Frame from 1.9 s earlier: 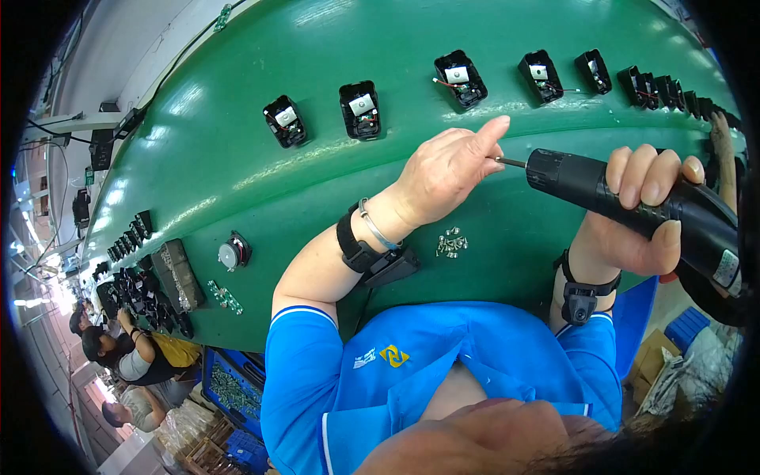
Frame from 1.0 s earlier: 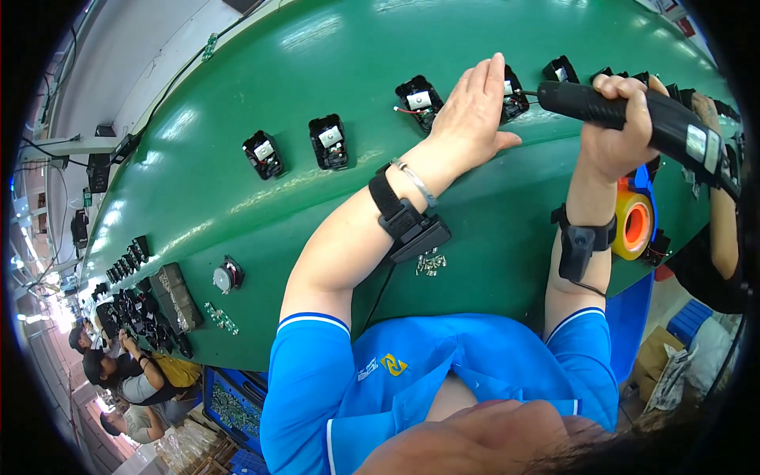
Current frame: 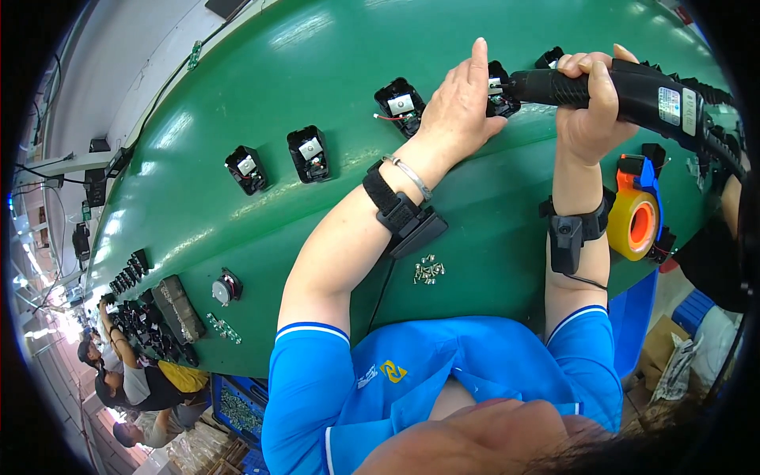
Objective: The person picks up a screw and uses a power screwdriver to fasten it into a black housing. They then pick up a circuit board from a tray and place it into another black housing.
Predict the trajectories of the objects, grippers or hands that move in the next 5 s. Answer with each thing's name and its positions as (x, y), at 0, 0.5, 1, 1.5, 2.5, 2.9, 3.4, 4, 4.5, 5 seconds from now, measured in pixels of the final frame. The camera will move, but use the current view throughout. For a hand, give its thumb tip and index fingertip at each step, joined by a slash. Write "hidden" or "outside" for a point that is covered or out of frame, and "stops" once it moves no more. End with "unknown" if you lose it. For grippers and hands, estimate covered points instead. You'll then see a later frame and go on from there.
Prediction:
black power screwdriver: (609, 91) (596, 87) (620, 122) (615, 214) (661, 221) (662, 217) (690, 219) (699, 151) (666, 111) (650, 102)
small screw: hidden hidden hidden hidden (512, 170) (514, 172) (567, 166) (612, 88) hidden hidden
left hand: (498, 122)/(475, 41) (496, 121)/(475, 38) (488, 118)/(480, 52) (453, 268)/(457, 257) (501, 166)/(512, 170) (506, 163)/(516, 172) (527, 144)/(527, 130) (559, 97)/(550, 23) (554, 111)/(551, 30) (546, 112)/(546, 35)
right hand: (596, 70)/(612, 46) (568, 65)/(587, 45) (616, 104)/(640, 71) (631, 222)/(642, 165) (707, 265)/(723, 192) (706, 258)/(720, 185) (718, 256)/(736, 191) (703, 130)/(717, 123) (655, 83)/(674, 77) (639, 78)/(655, 69)

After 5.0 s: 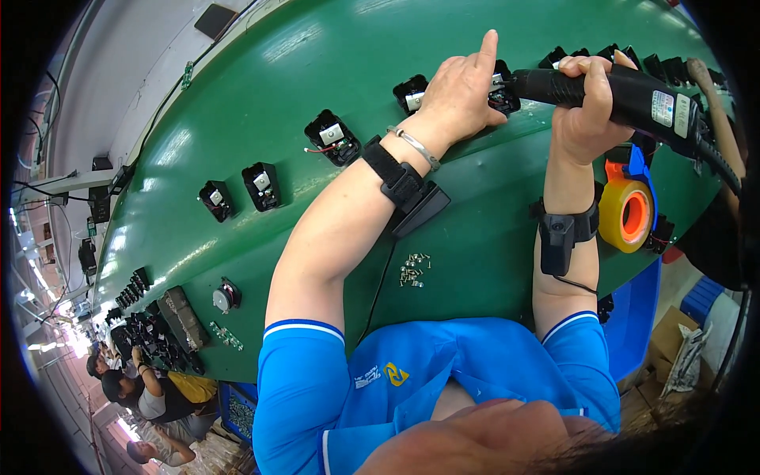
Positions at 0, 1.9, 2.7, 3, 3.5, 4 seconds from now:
black power screwdriver: (609, 94) (609, 295) (541, 261) (548, 249) (550, 249) (556, 238)
green circuit board: (234, 341) (234, 341) (234, 341) (266, 337) (211, 311) (191, 201)
left hand: (500, 118)/(490, 35) (387, 263)/(379, 241) (273, 319)/(251, 311) (295, 309)/(247, 310) (241, 290)/(182, 270) (209, 197)/(171, 160)
right hand: (593, 68)/(614, 53) (642, 294)/(651, 247) (591, 229)/(580, 183) (592, 216)/(577, 173) (593, 218)/(578, 175) (597, 219)/(583, 172)

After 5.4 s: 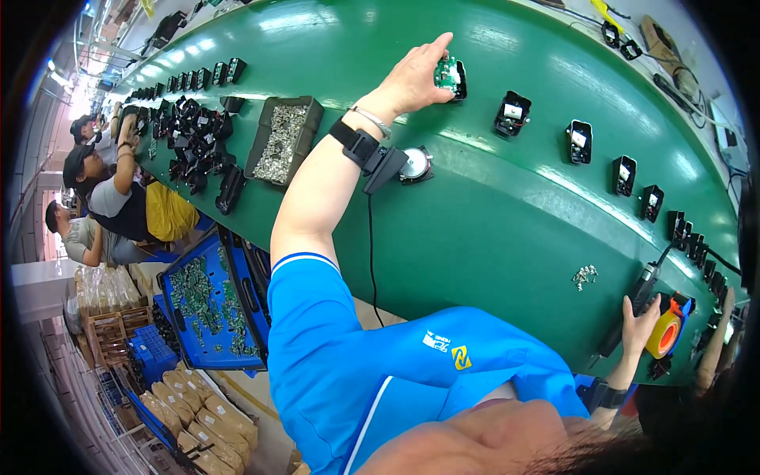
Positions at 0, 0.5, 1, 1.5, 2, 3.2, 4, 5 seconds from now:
black power screwdriver: (629, 311) (631, 286) stops
green circuit board: (446, 75) (427, 76) (430, 63) (435, 65) (441, 73) (441, 73) (438, 74) (407, 61)
black plastic housing: (456, 81) (456, 81) (456, 81) (456, 81) (451, 78) (447, 78) (440, 79) (408, 63)
left hand: (450, 91)/(451, 36) (437, 93)/(430, 35) (443, 86)/(429, 28) (445, 86)/(427, 31) (448, 98)/(443, 39) (441, 97)/(441, 45) (433, 79)/(425, 59) (244, 198)/(235, 187)
right hand: (632, 299)/(658, 292) (564, 165)/(569, 145) (452, 82)/(453, 75) (452, 83)/(450, 75) (477, 71)/(475, 59) (449, 79)/(456, 65) (451, 78)/(454, 68) (499, 217)/(491, 197)

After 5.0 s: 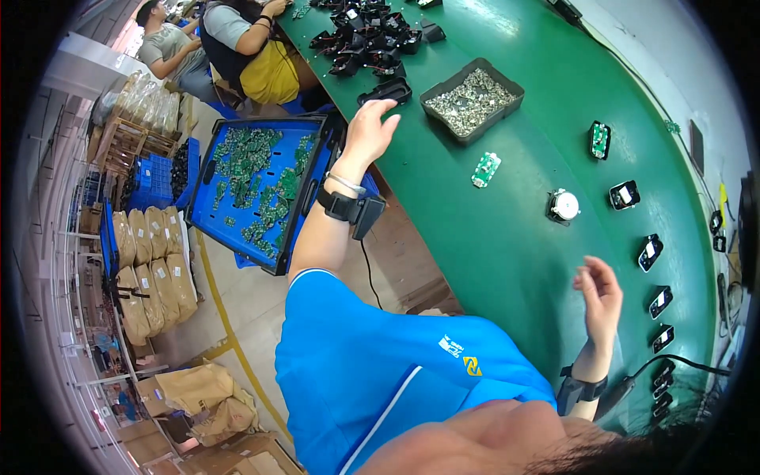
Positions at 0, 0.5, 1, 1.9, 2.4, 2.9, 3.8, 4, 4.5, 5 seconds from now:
bunch of green circuit boards: hidden hidden (284, 179) (288, 181) (291, 170) (287, 176) (257, 172) (246, 160) (489, 227) (504, 230)
left hand: (400, 118)/(397, 104) (428, 182)/(424, 164) (295, 189)/(277, 183) (294, 178)/(272, 176) (301, 169)/(292, 168) (294, 169)/(291, 173) (251, 157)/(254, 165) (243, 153)/(241, 149) (491, 231)/(490, 193) (483, 192)/(488, 167)
right hand: (583, 275)/(584, 258) (530, 275)/(529, 263) (543, 260)/(544, 252) (547, 257)/(552, 266) (543, 257)/(547, 267) (535, 259)/(539, 269) (526, 259)/(529, 266) (525, 259)/(527, 265) (521, 261)/(524, 258) (540, 260)/(543, 251)

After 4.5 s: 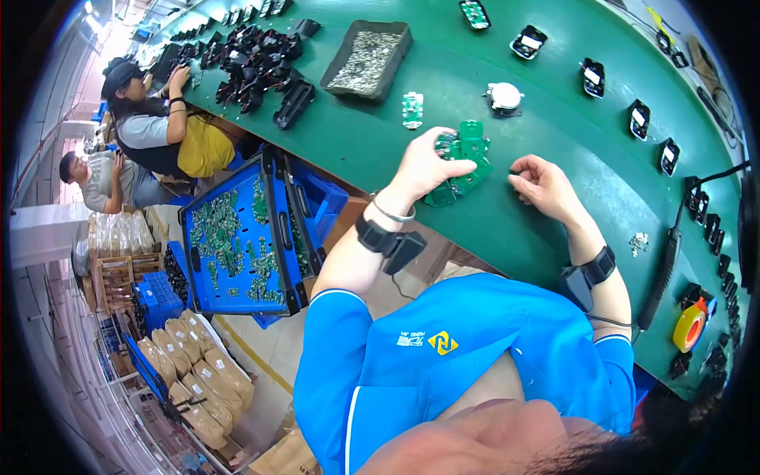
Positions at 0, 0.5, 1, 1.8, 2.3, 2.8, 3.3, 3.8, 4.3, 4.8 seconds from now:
green circuit board: hidden hidden (445, 128) (501, 97) (516, 45) (521, 42) (517, 42) (520, 40) (514, 38) (510, 37)
bunch of green circuit boards: (461, 163) (482, 156) stops
black plastic housing: (528, 43) (528, 43) (528, 43) (528, 43) (528, 43) (528, 43) (521, 37) (520, 39) (517, 35) (515, 34)
left hand: (466, 166)/(448, 133) (439, 135)/(431, 110) (448, 141)/(442, 117) (494, 126)/(510, 73) (514, 62)/(520, 19) (517, 61)/(524, 23) (506, 59)/(524, 26) (507, 55)/(527, 24) (510, 53)/(518, 19) (509, 53)/(513, 17)
right hand: (514, 179)/(516, 175) (530, 168)/(529, 158) (520, 146)/(520, 139) (512, 85)/(509, 92) (525, 52)/(528, 50) (522, 57)/(524, 51) (541, 60)/(549, 45) (530, 56)/(532, 38) (523, 52)/(526, 33) (522, 56)/(523, 34)

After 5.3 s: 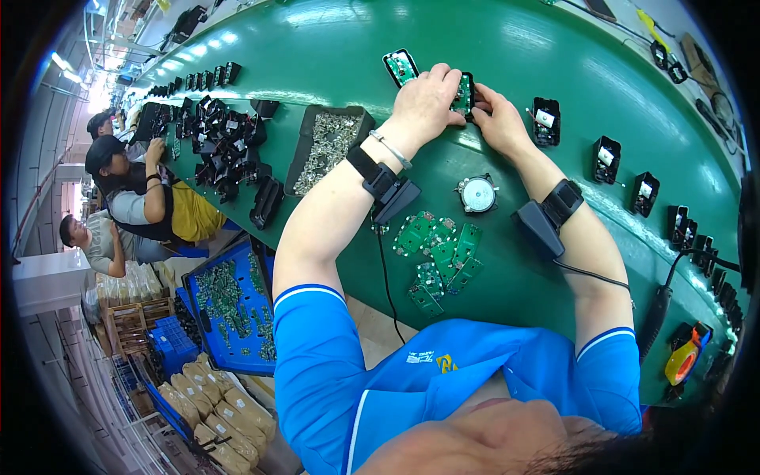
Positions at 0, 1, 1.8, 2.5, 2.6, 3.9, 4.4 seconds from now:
green circuit board: (461, 95) (454, 91) (450, 89) (446, 88) (446, 89) (428, 79) (428, 79)
green circuit board: (380, 223) (380, 223) (380, 223) (380, 223) (380, 223) (372, 241) (476, 131)
black plastic housing: (464, 97) (457, 94) (452, 93) (446, 91) (446, 91) (428, 81) (428, 81)
left hand: (458, 119)/(458, 76) (457, 115)/(447, 70) (452, 113)/(440, 68) (444, 93)/(435, 76) (444, 94)/(436, 77) (380, 231)/(376, 188) (474, 141)/(461, 86)
right hand: (476, 110)/(476, 85) (464, 98)/(468, 82) (453, 90)/(463, 80) (453, 90)/(460, 78) (453, 91)/(458, 79) (503, 198)/(498, 185) (497, 109)/(502, 96)

